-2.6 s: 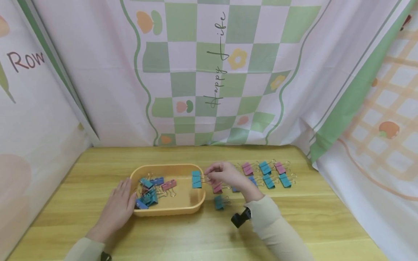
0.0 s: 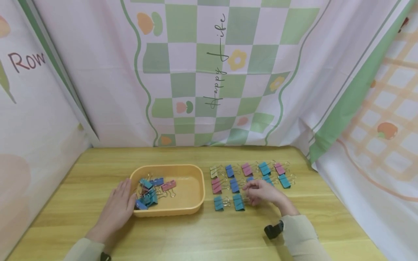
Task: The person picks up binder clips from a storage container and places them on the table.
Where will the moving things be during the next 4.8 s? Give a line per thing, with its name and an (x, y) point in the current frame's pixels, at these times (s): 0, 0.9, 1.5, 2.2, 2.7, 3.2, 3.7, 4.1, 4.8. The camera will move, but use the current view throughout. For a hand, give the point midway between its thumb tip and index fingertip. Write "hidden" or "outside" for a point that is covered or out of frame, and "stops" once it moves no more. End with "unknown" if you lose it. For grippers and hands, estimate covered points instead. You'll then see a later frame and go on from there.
pink binder clip: (169, 186) (169, 186) (169, 186) (169, 186) (169, 186) (167, 187) (169, 191) (173, 183) (191, 178)
right hand: (253, 191) (234, 167) (207, 165) (186, 175) (179, 181) (178, 186) (177, 187) (184, 182) (206, 177)

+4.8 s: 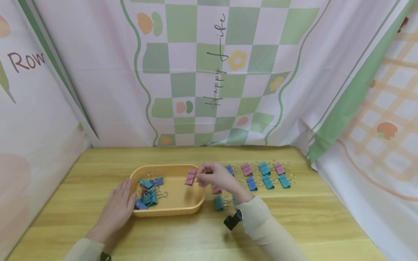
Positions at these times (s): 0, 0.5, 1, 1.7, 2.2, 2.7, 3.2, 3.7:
pink binder clip: (191, 178) (204, 174) (219, 175) (245, 180) (255, 193) (257, 199) stops
right hand: (206, 177) (223, 172) (238, 171) (263, 176) (272, 187) (272, 192) (273, 189) (272, 174)

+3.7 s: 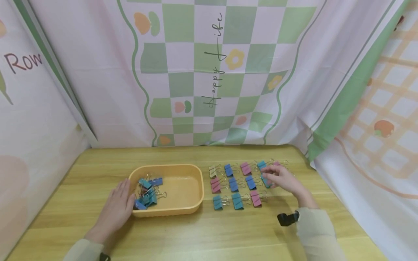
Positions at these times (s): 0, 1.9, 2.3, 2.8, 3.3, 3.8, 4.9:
teal binder clip: (152, 197) (152, 197) (152, 197) (152, 197) (151, 197) (155, 198) (168, 189)
right hand: (270, 173) (187, 168) (174, 179) (166, 188) (165, 191) (169, 192) (186, 181)

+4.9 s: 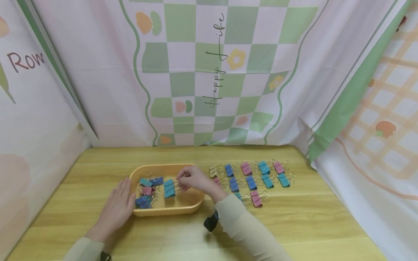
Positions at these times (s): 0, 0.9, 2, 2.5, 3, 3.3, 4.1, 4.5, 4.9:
teal binder clip: (169, 188) (190, 177) (224, 169) (243, 171) (261, 179) (270, 185) (275, 196) stops
right hand: (187, 181) (210, 168) (245, 163) (265, 165) (282, 174) (292, 179) (294, 188) (293, 187) (293, 177)

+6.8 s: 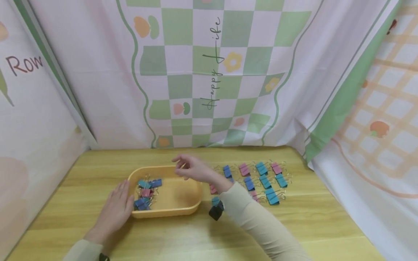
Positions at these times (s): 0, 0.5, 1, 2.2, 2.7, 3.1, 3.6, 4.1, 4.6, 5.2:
blue binder clip: (143, 204) (143, 204) (143, 204) (144, 204) (152, 202) (159, 196) (169, 190) (183, 180) (200, 171) (222, 164)
right hand: (182, 167) (165, 185) (159, 196) (160, 201) (168, 194) (176, 188) (186, 181) (200, 171) (218, 163) (241, 157)

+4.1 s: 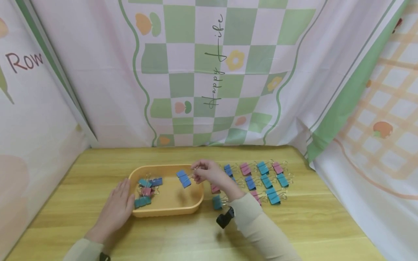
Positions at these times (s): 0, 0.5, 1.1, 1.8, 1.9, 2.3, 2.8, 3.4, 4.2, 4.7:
blue binder clip: (184, 179) (201, 170) (223, 163) (251, 164) (255, 165) (270, 170) (286, 180) (293, 193) stops
right hand: (201, 171) (220, 163) (243, 157) (270, 159) (274, 160) (288, 165) (306, 176) (310, 185) (315, 181) (304, 163)

